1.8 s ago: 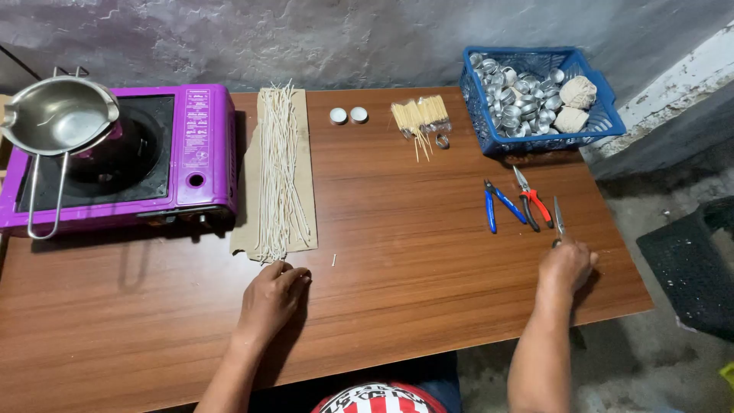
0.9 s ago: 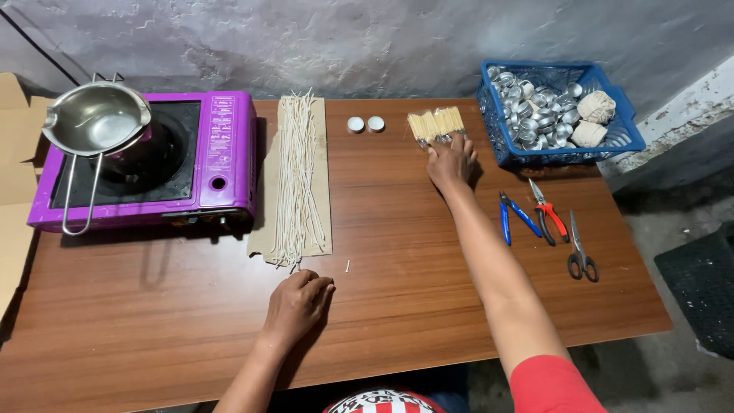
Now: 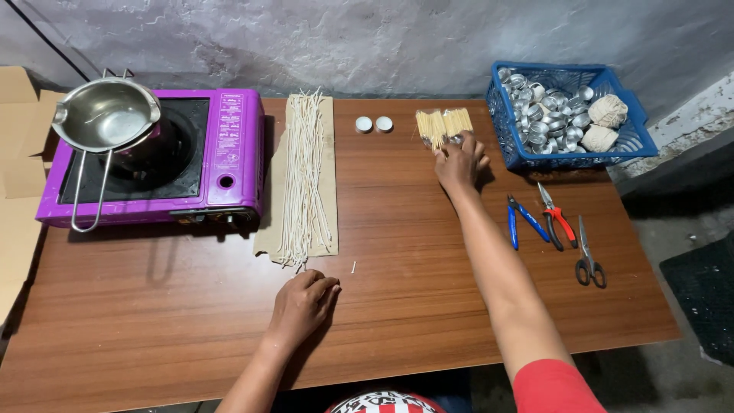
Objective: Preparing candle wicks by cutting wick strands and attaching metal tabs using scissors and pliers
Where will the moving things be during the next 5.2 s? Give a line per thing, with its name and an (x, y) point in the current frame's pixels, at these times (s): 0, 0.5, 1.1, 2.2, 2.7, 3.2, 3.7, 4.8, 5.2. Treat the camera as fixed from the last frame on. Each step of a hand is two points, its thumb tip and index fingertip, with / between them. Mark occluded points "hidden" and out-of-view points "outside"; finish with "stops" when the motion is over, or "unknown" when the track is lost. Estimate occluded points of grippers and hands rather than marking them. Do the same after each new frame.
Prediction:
small bunch of wooden toothpicks: hidden hidden hidden hidden hidden hidden hidden (450, 158) (397, 216)
left hand: (335, 285)/(335, 283) (335, 285)/(335, 283) (335, 285)/(335, 283) (336, 286)/(335, 282) (335, 285)/(334, 282) (336, 286)/(334, 283) (336, 286)/(335, 282) (335, 286)/(335, 282) (367, 254)/(367, 248)
right hand: (439, 155)/(439, 155) (438, 150)/(442, 156) (437, 151)/(439, 158) (444, 152)/(444, 157) (447, 154)/(442, 161) (443, 154)/(446, 162) (444, 152)/(444, 160) (446, 164)/(449, 168) (400, 224)/(397, 221)

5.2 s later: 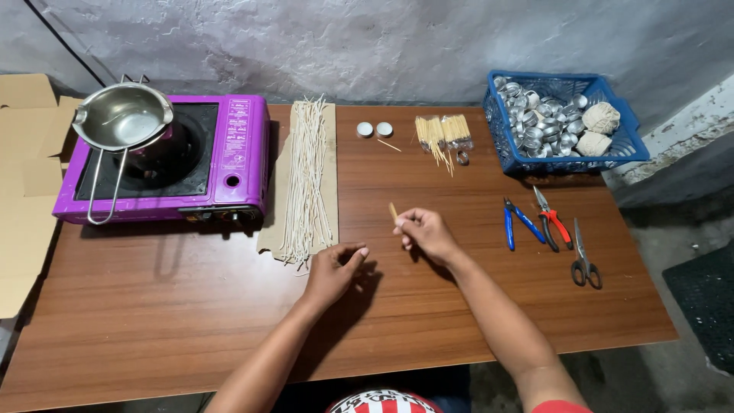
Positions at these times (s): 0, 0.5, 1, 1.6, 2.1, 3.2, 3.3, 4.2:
small bunch of wooden toothpicks: (396, 216) (376, 253) (375, 253) (371, 252) (372, 249) (379, 263) (381, 263) (360, 244)
left hand: (366, 251)/(366, 246) (376, 252)/(370, 249) (370, 252)/(364, 240) (363, 246)/(356, 240) (365, 245)/(355, 241) (376, 266)/(375, 262) (376, 267)/(375, 261) (356, 246)/(355, 247)
right hand: (398, 223)/(395, 221) (380, 260)/(376, 255) (379, 262)/(374, 257) (380, 258)/(377, 256) (381, 254)/(378, 252) (390, 266)/(384, 264) (390, 265)/(384, 262) (605, 247)/(610, 235)

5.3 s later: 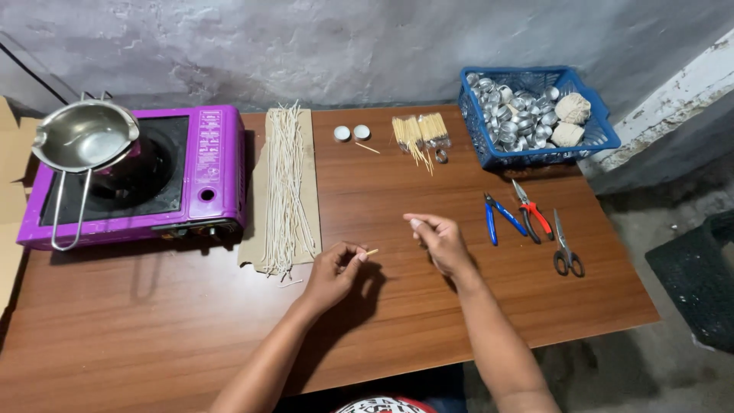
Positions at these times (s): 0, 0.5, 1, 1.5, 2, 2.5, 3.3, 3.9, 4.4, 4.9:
small bunch of wooden toothpicks: (367, 254) (370, 246) (368, 248) (368, 244) (365, 243) (355, 237) (361, 242) (361, 243) (364, 250) (366, 264)
left hand: (363, 255)/(365, 253) (370, 248)/(372, 245) (364, 250)/(364, 249) (363, 248)/(364, 246) (363, 245)/(364, 243) (352, 242)/(353, 240) (356, 245)/(357, 242) (356, 248)/(358, 245) (365, 254)/(366, 252) (361, 265)/(363, 263)
right hand: (414, 223)/(409, 213) (388, 238)/(382, 230) (385, 238)/(377, 234) (377, 242)/(379, 246) (367, 251)/(365, 244) (373, 244)/(370, 238) (361, 252)/(359, 247) (363, 254)/(361, 250) (367, 256)/(365, 251) (372, 254)/(370, 252)

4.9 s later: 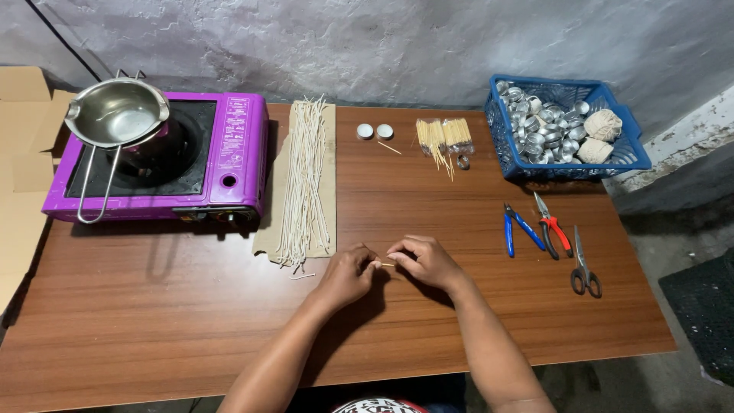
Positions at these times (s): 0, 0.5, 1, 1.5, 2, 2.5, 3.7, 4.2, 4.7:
small bunch of wooden toothpicks: (383, 264) (374, 256) (374, 247) (375, 253) (378, 272) (371, 255) (377, 272) (369, 254) (373, 251)
left hand: (378, 264)/(379, 262) (371, 256)/(370, 254) (369, 247)/(371, 247) (371, 252)/(373, 254) (371, 271)/(371, 273) (364, 252)/(367, 254) (370, 272)/(370, 274) (364, 252)/(366, 255) (371, 253)/(373, 253)
right hand: (390, 254)/(389, 253) (380, 257)/(380, 257) (376, 257)/(372, 254) (383, 257)/(376, 254) (379, 265)/(384, 261) (378, 261)/(373, 255) (380, 265)/(382, 263) (375, 261)/(374, 257) (374, 258)/(372, 256)

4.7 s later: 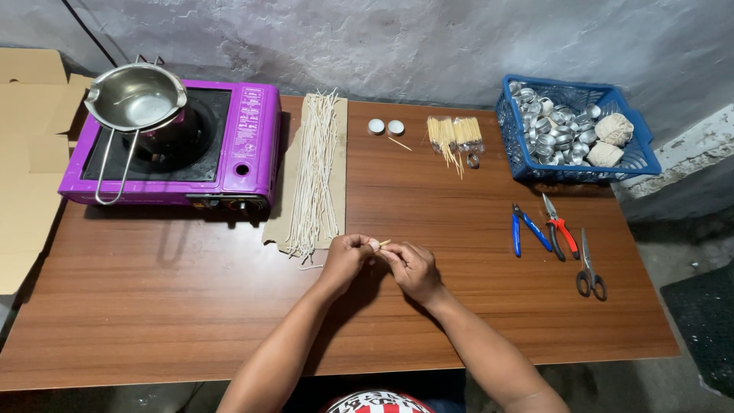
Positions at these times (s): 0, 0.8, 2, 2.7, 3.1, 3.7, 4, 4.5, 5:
small bunch of wooden toothpicks: (382, 244) (383, 245) (389, 247) (386, 249) (388, 248) (388, 249) (390, 255) (385, 274) (384, 247)
left hand: (379, 247)/(381, 248) (381, 249)/(383, 247) (390, 251)/(388, 247) (385, 253)/(386, 249) (384, 251)/(387, 248) (383, 251)/(385, 251) (387, 259)/(389, 256) (380, 276)/(379, 278) (381, 249)/(384, 251)
right hand: (383, 251)/(381, 249) (385, 251)/(385, 248) (397, 246)/(394, 245) (390, 248)/(387, 246) (392, 254)/(389, 247) (389, 257)/(386, 251) (389, 264)/(385, 260) (388, 272)/(398, 271) (386, 256)/(389, 254)

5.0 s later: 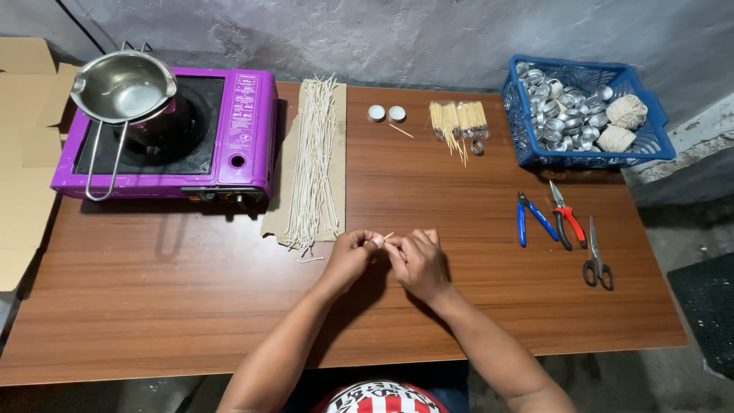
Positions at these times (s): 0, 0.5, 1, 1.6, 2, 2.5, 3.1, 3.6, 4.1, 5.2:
blue-handled cutting pliers: (530, 216) (530, 216) (530, 216) (522, 213) (509, 205) (419, 243) (393, 250) (393, 252) (395, 253) (497, 209)
small bunch of wooden toothpicks: (384, 237) (386, 239) (379, 234) (381, 231) (373, 222) (367, 215) (369, 216) (373, 218) (375, 218) (376, 224)
left hand: (382, 239)/(385, 241) (382, 243)/(384, 243) (376, 236)/(378, 236) (382, 235)/(383, 234) (373, 228)/(374, 226) (367, 221)/(369, 221) (373, 220)/(373, 220) (374, 222)/(375, 222) (377, 222)/(376, 222) (377, 229)/(378, 227)
right hand: (387, 247)/(389, 245) (388, 246)/(387, 243) (468, 215)/(479, 201) (500, 212)/(535, 206) (493, 209)/(520, 197) (431, 241)/(402, 232) (399, 244)/(381, 246) (397, 247)/(383, 250) (396, 246)/(385, 251) (488, 215)/(505, 207)

